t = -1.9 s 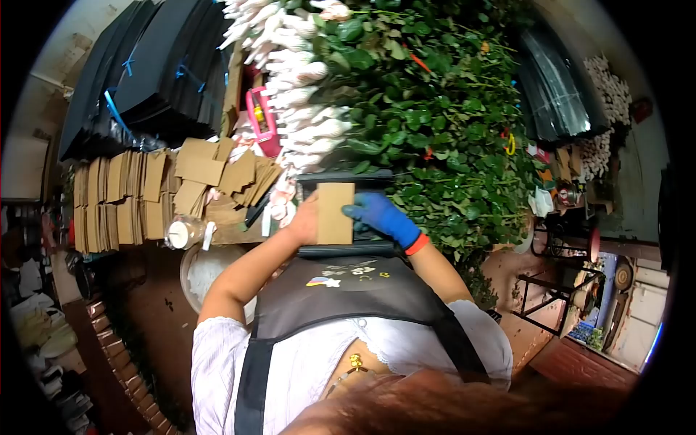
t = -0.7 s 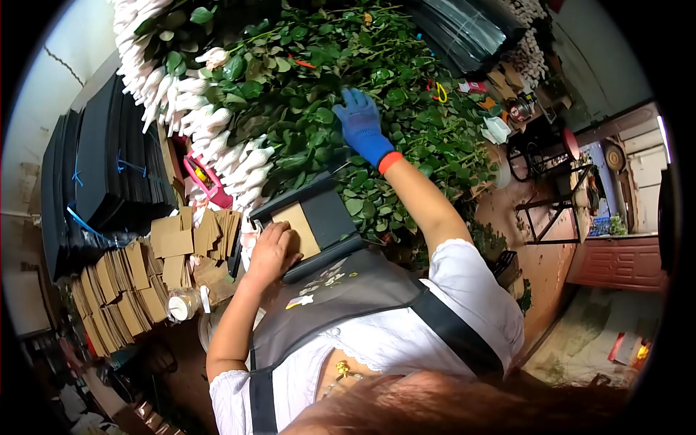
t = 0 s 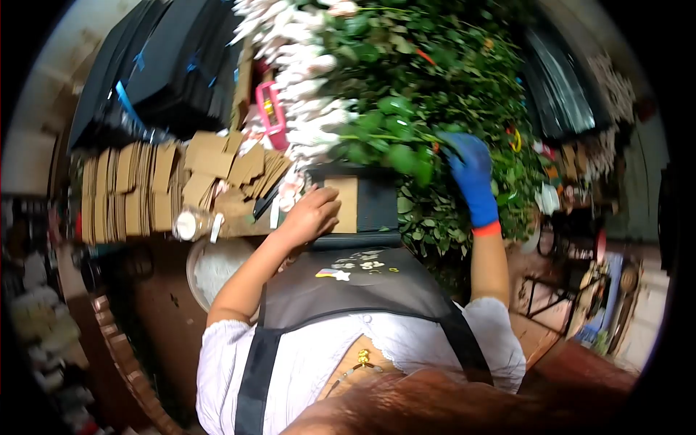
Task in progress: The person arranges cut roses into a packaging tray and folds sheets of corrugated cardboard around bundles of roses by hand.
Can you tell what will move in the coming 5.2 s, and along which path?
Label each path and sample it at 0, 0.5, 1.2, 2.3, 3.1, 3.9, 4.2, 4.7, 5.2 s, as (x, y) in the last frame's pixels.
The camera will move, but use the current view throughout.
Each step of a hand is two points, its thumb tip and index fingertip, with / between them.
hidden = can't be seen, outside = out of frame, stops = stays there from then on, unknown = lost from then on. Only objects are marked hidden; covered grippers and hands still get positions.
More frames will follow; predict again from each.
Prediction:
pale pink rose: (394, 137) (399, 213) (391, 230) stops
pale pink rose: hidden hidden (394, 113) (394, 217) stops
pale pink rose: hidden hidden hidden hidden (382, 128) (408, 178) (402, 206) (395, 204) (395, 204)
pale pink rose: hidden hidden hidden hidden hidden hidden hidden (430, 100) outside
white mesh bud sleeve: hidden hidden hidden hidden (325, 146) (319, 195) (344, 204) stops
white mesh bud sleeve: hidden hidden (328, 112) (342, 215) stops
white mesh bud sleeve: (315, 137) (337, 213) (339, 229) stops
left hand: (334, 221)/(338, 204) (337, 235)/(328, 181) (336, 232)/(338, 220) (340, 225)/(343, 208) (342, 217)/(341, 209) (340, 220)/(341, 202) (341, 221)/(344, 194) (343, 206)/(343, 195) (346, 204)/(348, 195)
right hand: (449, 150)/(442, 134) (448, 216)/(442, 206) (433, 116)/(426, 105) (412, 126)/(411, 110) (415, 128)/(405, 115) (436, 178)/(423, 171) (426, 208)/(418, 203) (454, 116)/(454, 108) (525, 52)/(527, 38)

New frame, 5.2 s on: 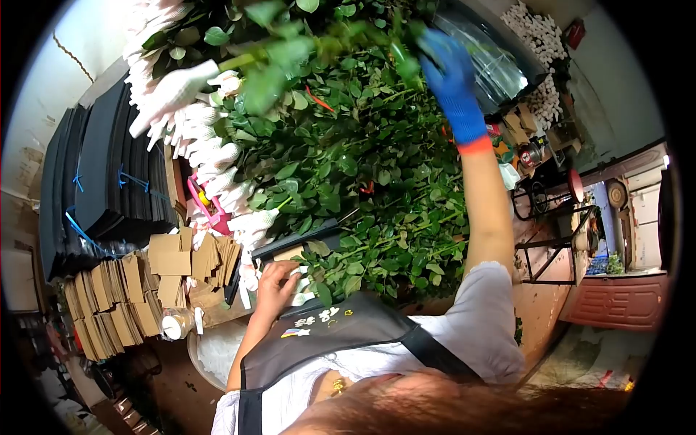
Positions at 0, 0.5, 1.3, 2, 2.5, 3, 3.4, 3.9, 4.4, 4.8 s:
pale pink rose: (299, 47) (291, 84) stops
pale pink rose: hidden hidden (363, 203) (337, 233) stops
pale pink rose: hidden (305, 194) (305, 194) (305, 194) (309, 199) (315, 203) (327, 243) (318, 243) (303, 250) (307, 243)
white mesh bud sleeve: hidden hidden (267, 227) (267, 227) (265, 228) (277, 250) (268, 278) (288, 251) (278, 258) (247, 272)
white mesh bud sleeve: hidden hidden (294, 239) (291, 255) stops
left hand: (298, 275)/(296, 267) (297, 276)/(293, 267) (296, 274)/(291, 267) (297, 275)/(287, 256) (298, 275)/(286, 253) (297, 276)/(283, 253) (290, 273)/(281, 252) (295, 274)/(281, 263) (273, 258)/(271, 265) (253, 275)/(253, 278)
right hand: (421, 54)/(417, 38) (367, 152)/(362, 137) (437, 191)/(414, 181) (409, 214)/(404, 198) (334, 168)/(329, 159) (337, 174)/(331, 164) (354, 229)/(349, 223) (357, 233)/(346, 211) (309, 252)/(309, 240) (310, 256)/(306, 240)

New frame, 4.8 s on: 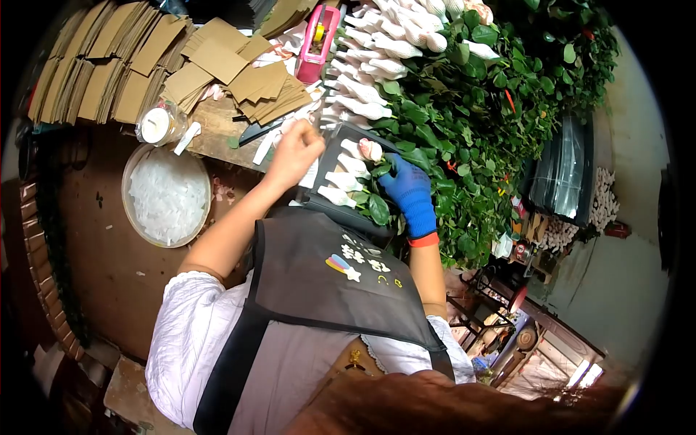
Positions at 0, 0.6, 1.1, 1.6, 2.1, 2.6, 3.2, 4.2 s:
pale pink rose: (375, 211) (375, 211) (375, 211) (375, 211) (375, 211) (360, 205) stops
pale pink rose: (378, 165) (378, 165) (378, 165) (378, 165) (378, 165) (378, 165) (378, 165) (408, 190)
pale pink rose: (399, 163) (397, 163) (398, 162) (398, 164) (398, 164) (398, 164) (398, 164) (419, 195)
white mesh bud sleeve: (351, 148) (321, 129) hidden hidden hidden hidden hidden hidden
white mesh bud sleeve: (353, 165) (353, 165) (354, 166) (309, 169) hidden hidden hidden hidden
white mesh bud sleeve: (345, 182) (345, 182) (345, 182) (345, 182) (326, 167) hidden hidden hidden
white mesh bud sleeve: (337, 196) (337, 196) (337, 196) (337, 196) (337, 196) (338, 193) (131, 208) hidden
left hand: (321, 141)/(315, 145) (297, 125)/(295, 133) (353, 165)/(341, 165) (322, 174)/(309, 172) (314, 164)/(305, 171) (331, 196)/(319, 188) (179, 195)/(163, 186) (386, 186)/(378, 173)
right hand: (380, 172)/(385, 156) (378, 173)/(383, 158) (375, 181)/(385, 158) (367, 194)/(383, 159) (367, 192)/(386, 155) (354, 207)/(364, 199) (384, 179)/(394, 162) (402, 197)/(403, 178)

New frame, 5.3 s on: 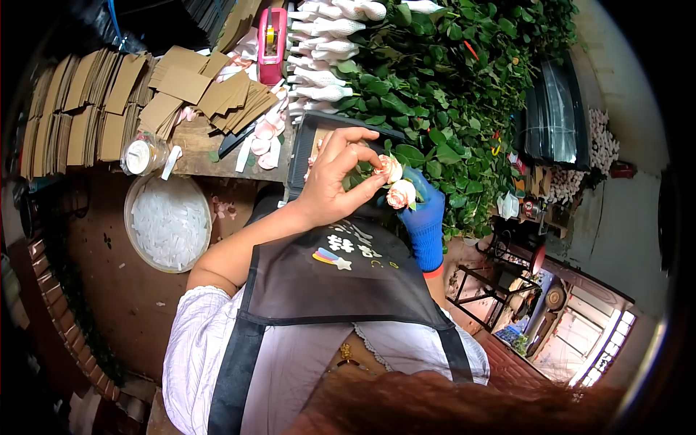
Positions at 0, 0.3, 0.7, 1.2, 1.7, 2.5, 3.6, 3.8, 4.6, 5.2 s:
pale pink rose: (346, 169) (346, 169) (346, 169) (346, 169) (346, 169) (346, 169) (354, 155) (367, 168) (372, 171) (362, 166)
pale pink rose: (405, 185) (402, 186) (400, 190) (396, 192) (395, 190) (394, 179) (355, 139) stops
pale pink rose: (416, 204) (413, 205) (411, 207) (406, 210) (405, 206) (412, 191) (376, 140) stops
left hand: (375, 177)/(375, 166) (373, 187)/(377, 176) (369, 184)/(371, 175) (365, 181)/(370, 169) (371, 183)/(375, 177) (295, 152)/(294, 151) (319, 162)/(308, 149) (338, 164)/(335, 152) (339, 159)/(340, 154) (326, 154)/(326, 157)
right hand: (386, 194)/(396, 167) (384, 195)/(394, 169) (386, 196)/(391, 170) (382, 198)/(387, 172) (381, 195)/(386, 168) (384, 186)/(387, 160) (349, 160)/(352, 152) (361, 170)/(362, 155) (365, 174)/(368, 158) (356, 167)/(357, 154)

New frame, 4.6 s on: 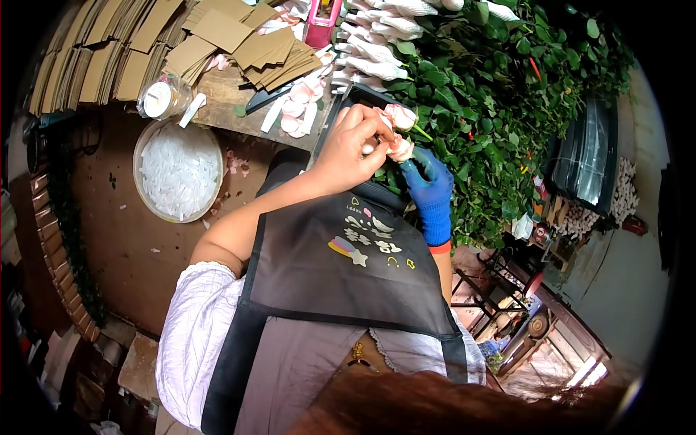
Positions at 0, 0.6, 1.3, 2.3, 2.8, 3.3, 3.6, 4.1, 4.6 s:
pale pink rose: (412, 163) (401, 155) (380, 150) (377, 159) stops
pale pink rose: (395, 141) (395, 141) (395, 141) (395, 141) (380, 142) stops
pale pink rose: (411, 129) (411, 129) (411, 129) (411, 129) (411, 129) (394, 129) (392, 136) (396, 141) hidden
pale pink rose: (427, 136) (427, 136) (427, 136) (427, 136) (427, 136) (427, 136) (427, 136) (416, 132) (400, 130)
left hand: (383, 143)/(385, 138) (370, 135)/(369, 138) (337, 132)/(343, 120) (359, 159)/(353, 139) (361, 153)/(357, 123) (366, 144)/(359, 124) (368, 143)/(364, 111) (371, 128)/(365, 117) (371, 133)/(362, 117)
right hand: (403, 164)/(410, 149) (395, 155)/(400, 141) (373, 174)/(382, 170) (387, 156)/(396, 147) (374, 145)/(376, 134) (385, 133)/(396, 132) (382, 138)/(388, 132) (407, 142)/(406, 125) (386, 137)/(389, 113)

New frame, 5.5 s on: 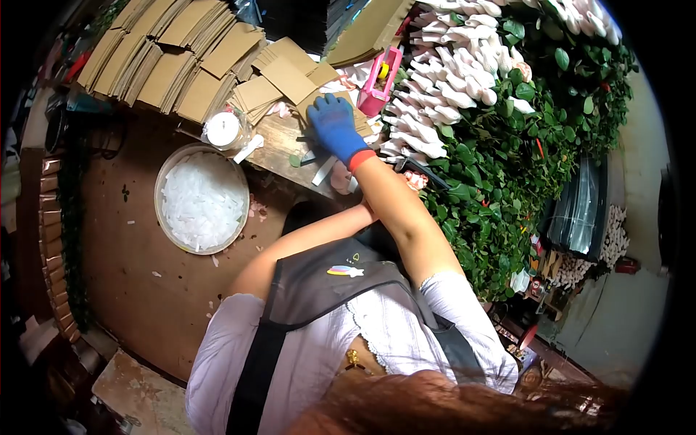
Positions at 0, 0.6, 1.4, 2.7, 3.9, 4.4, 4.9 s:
black corrugated wrapping sheet: (424, 174) (424, 174) (424, 174) (397, 213) (413, 198) (409, 197) (406, 199)
brown cardboard piece: (328, 109) (415, 206) (410, 204) (426, 192) hidden hidden hidden
black stapler: (308, 158) (308, 158) (308, 158) (308, 158) (308, 158) (308, 158) (348, 170)
left hand: (405, 189)/(407, 183) (404, 196)/(407, 181) (393, 183)/(391, 169) (414, 191)/(420, 180) (406, 226)/(413, 220) (323, 156)/(315, 130) (339, 201)/(349, 179)
right hand: (311, 123)/(312, 108) (443, 229)/(457, 222) (424, 212)/(422, 214) (430, 208)/(434, 202) (423, 210)/(418, 195) (416, 222)/(419, 200) (415, 223)/(419, 200)

